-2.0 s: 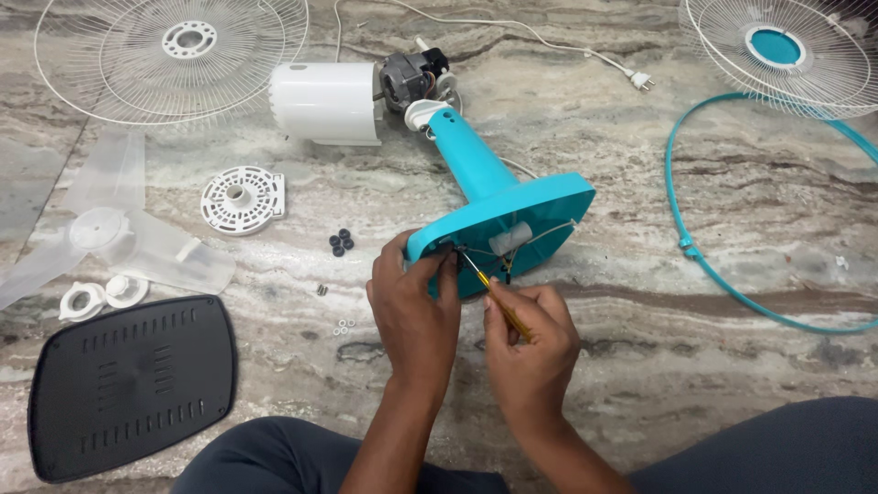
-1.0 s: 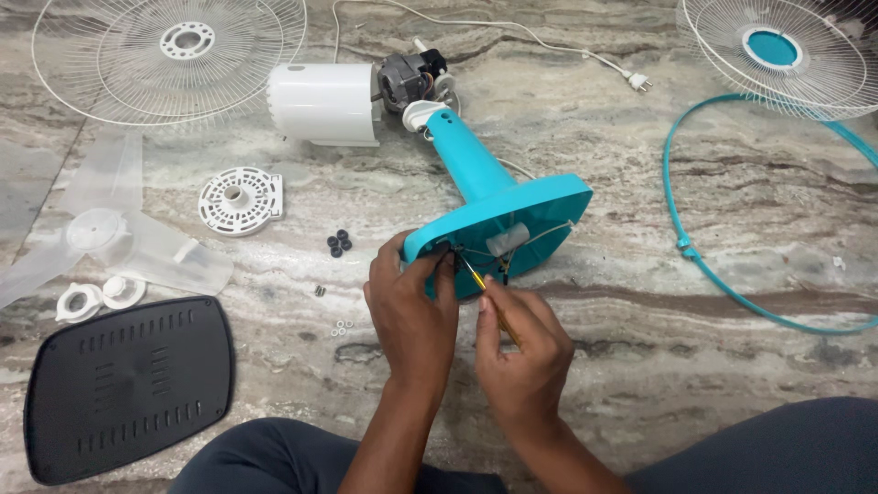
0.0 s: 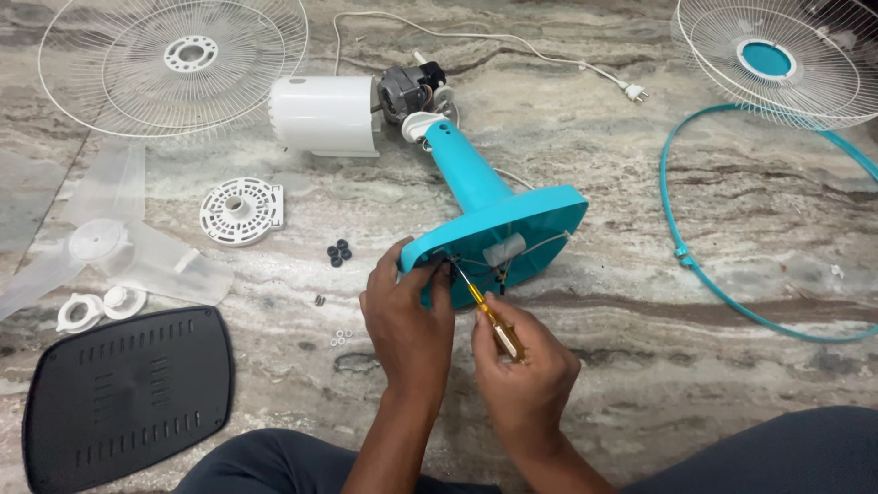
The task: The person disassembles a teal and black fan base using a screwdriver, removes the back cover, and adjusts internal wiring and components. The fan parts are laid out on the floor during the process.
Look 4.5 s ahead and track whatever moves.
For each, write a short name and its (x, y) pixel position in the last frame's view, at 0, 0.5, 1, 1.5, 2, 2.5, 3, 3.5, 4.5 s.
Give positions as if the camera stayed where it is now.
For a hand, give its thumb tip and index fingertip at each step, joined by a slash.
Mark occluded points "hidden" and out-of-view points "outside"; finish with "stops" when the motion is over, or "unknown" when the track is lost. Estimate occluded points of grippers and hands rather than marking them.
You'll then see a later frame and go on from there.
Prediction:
yellow-handled screwdriver: (487, 310) (488, 308) (488, 306) (488, 305) (487, 305) (496, 309) (509, 305) (502, 304) (496, 294)
left hand: (443, 270)/(438, 264) (448, 275)/(438, 269) (449, 271)/(440, 262) (448, 279)/(445, 270) (449, 266)/(444, 270) (454, 264)/(446, 274) (454, 264)/(445, 274) (458, 269)/(444, 276) (487, 303)/(471, 302)
right hand: (483, 316)/(494, 296) (488, 315)/(484, 301) (479, 315)/(481, 301) (486, 315)/(481, 300) (490, 317)/(479, 303) (495, 323)/(486, 310) (502, 312)/(498, 302) (492, 310)/(492, 297) (499, 303)/(492, 285)

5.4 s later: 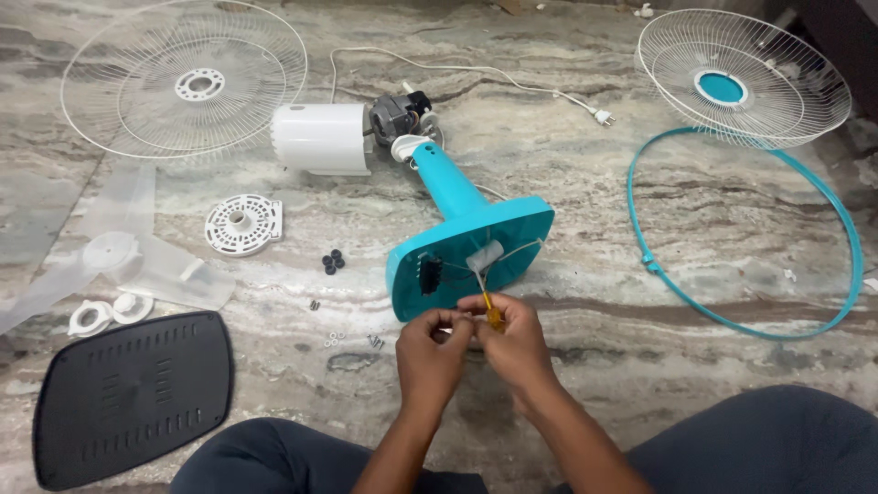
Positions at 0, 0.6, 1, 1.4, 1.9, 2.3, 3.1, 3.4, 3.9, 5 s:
yellow-handled screwdriver: (490, 303) (582, 264) (576, 274) (569, 279) (560, 287) (464, 329) (451, 329) stops
left hand: (464, 316)/(464, 321) (430, 314)/(437, 311) (427, 309)/(430, 303) (429, 306)/(432, 300) (426, 305)/(435, 301) (420, 302)/(435, 302) (430, 304)/(434, 298) stops
right hand: (468, 318)/(462, 306) (558, 278)/(560, 268) (562, 289)/(563, 282) (554, 295)/(560, 287) (548, 298)/(545, 292) (465, 349)/(463, 336) (453, 348)/(457, 338) stops

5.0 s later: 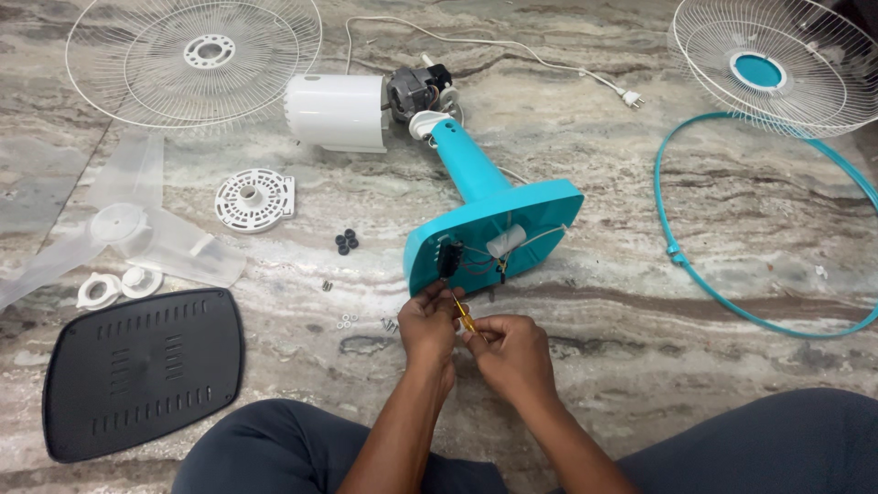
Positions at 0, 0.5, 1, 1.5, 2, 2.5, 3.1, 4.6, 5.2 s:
right hand: (466, 335)/(472, 325) (469, 338)/(471, 324) (470, 337)/(474, 321) (477, 316)/(464, 333) (477, 318)/(472, 318) (475, 324)/(475, 315) (471, 321)/(475, 310) (472, 308)/(470, 304) (473, 314)/(475, 295)

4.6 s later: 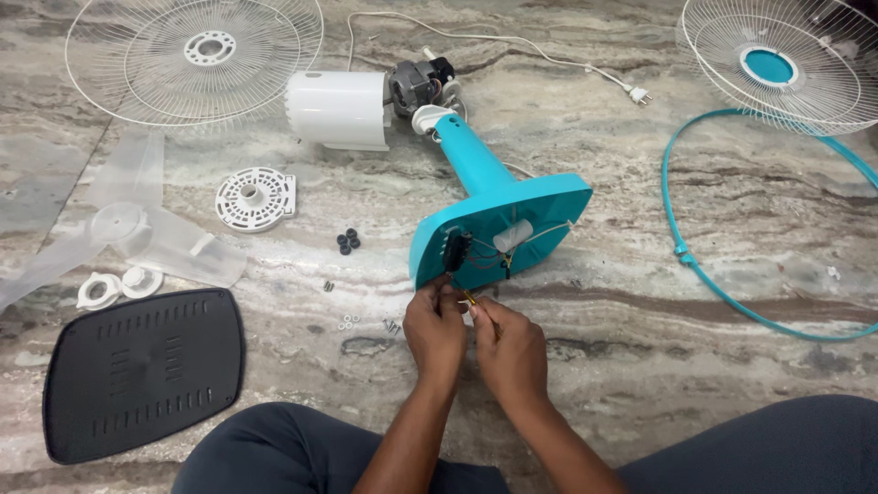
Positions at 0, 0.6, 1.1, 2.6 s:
yellow-handled screwdriver: (475, 305) (479, 310) (476, 303) (453, 310)
left hand: (445, 287)/(450, 279) (443, 287)/(446, 278) (444, 287)/(441, 281) (405, 276)/(400, 279)
right hand: (474, 308)/(472, 303) (474, 314)/(477, 295) (482, 305)/(479, 298) (451, 322)/(443, 335)

